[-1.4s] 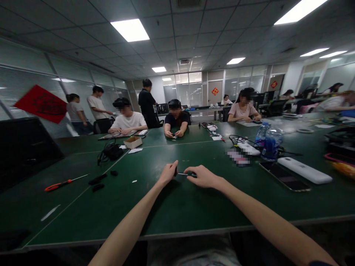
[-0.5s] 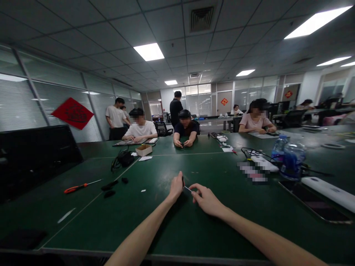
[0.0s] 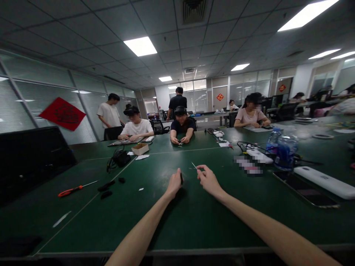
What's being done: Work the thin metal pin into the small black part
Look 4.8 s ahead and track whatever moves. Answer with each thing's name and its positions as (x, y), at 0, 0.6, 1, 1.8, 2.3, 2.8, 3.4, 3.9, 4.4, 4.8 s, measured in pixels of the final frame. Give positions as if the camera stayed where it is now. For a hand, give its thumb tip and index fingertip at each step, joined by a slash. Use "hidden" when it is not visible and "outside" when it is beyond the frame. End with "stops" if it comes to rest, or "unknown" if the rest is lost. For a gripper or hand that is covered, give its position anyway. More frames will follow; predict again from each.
small black-handled screwdriver (thin metal pin): (198, 171) (193, 185) (193, 188) (193, 187) (193, 187) (193, 187) (193, 187) (191, 185) (190, 188) (192, 184)
right hand: (199, 172)/(197, 170) (192, 187)/(191, 188) (193, 188)/(192, 189) (193, 188)/(192, 190) (193, 189)/(191, 190) (193, 189)/(191, 190) (193, 189)/(191, 190) (191, 188)/(187, 183) (189, 187)/(186, 185) unknown

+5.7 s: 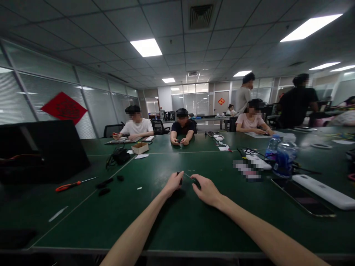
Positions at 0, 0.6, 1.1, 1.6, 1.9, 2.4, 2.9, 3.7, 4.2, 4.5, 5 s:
small black-handled screwdriver (thin metal pin): (194, 180) (193, 179) (192, 185) (190, 186) (191, 189) (189, 189) (207, 167) (192, 186) (192, 186) (192, 187) (190, 190)
small black plastic part: (180, 178) (180, 177) (179, 177) (179, 179) (181, 180) (179, 178) (187, 181) (179, 177) stops
left hand: (183, 171)/(183, 179) (183, 171)/(183, 179) (179, 167)/(182, 179) (178, 168)/(182, 181) (179, 170)/(182, 184) (177, 169)/(182, 182) (186, 171)/(189, 186) (177, 167)/(181, 179) (178, 168)/(182, 181) (179, 169)/(183, 183) (177, 171)/(183, 183)
right hand: (195, 184)/(191, 177) (195, 185)/(191, 178) (193, 189)/(190, 184) (192, 191)/(187, 185) (192, 193)/(188, 187) (188, 191)/(185, 188) (204, 170)/(201, 168) (192, 188)/(189, 187) (192, 189)/(189, 188) (191, 190)/(190, 188) (189, 192)/(188, 192)

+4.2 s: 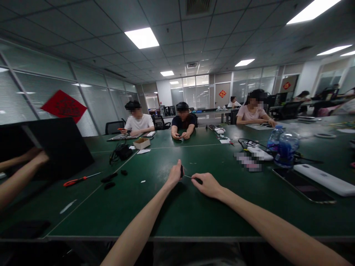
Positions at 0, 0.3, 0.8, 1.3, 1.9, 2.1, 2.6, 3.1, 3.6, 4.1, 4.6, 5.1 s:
small black-handled screwdriver (thin metal pin): (194, 178) (194, 178) (192, 181) (193, 177) (194, 177) (195, 177) (195, 180) (195, 172) (198, 170) (194, 177) stops
small black plastic part: (181, 171) (183, 172) (181, 171) (181, 171) (179, 170) (181, 170) (184, 173) (188, 176) (182, 169) stops
left hand: (180, 161)/(184, 173) (181, 162)/(185, 175) (179, 164)/(185, 176) (178, 162)/(184, 173) (175, 160)/(180, 171) (178, 161)/(182, 172) (182, 164)/(186, 177) (186, 166)/(191, 178) (179, 160)/(185, 171) (182, 161)/(183, 171) stops
right hand: (194, 181)/(191, 180) (194, 182)/(192, 180) (192, 183)/(190, 183) (194, 176)/(191, 176) (193, 179)/(190, 178) (194, 180)/(191, 178) (195, 183)/(192, 181) (195, 171)/(191, 173) (198, 173)/(197, 171) (195, 182)/(190, 175) stops

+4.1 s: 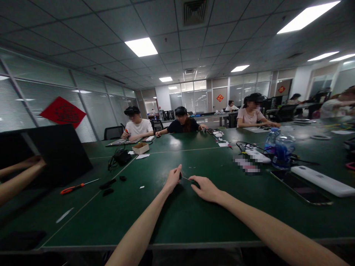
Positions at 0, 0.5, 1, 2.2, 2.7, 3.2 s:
small black-handled screwdriver (thin metal pin): (192, 182) (193, 182) (193, 183) (195, 173) (208, 166) (205, 170)
right hand: (194, 186)/(189, 180) (193, 186)/(189, 180) (194, 187)/(189, 181) (196, 173)/(193, 171) (207, 168)/(206, 166) (203, 171)/(203, 170)

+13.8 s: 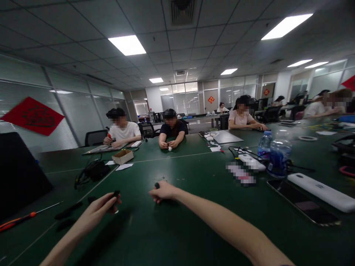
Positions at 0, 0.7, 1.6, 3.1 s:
small black-handled screwdriver (thin metal pin): (157, 186) (182, 182) (177, 193) (178, 194)
right hand: (150, 196)/(154, 195) (183, 189)/(179, 179) (178, 197)/(176, 191) (179, 199)/(175, 191)

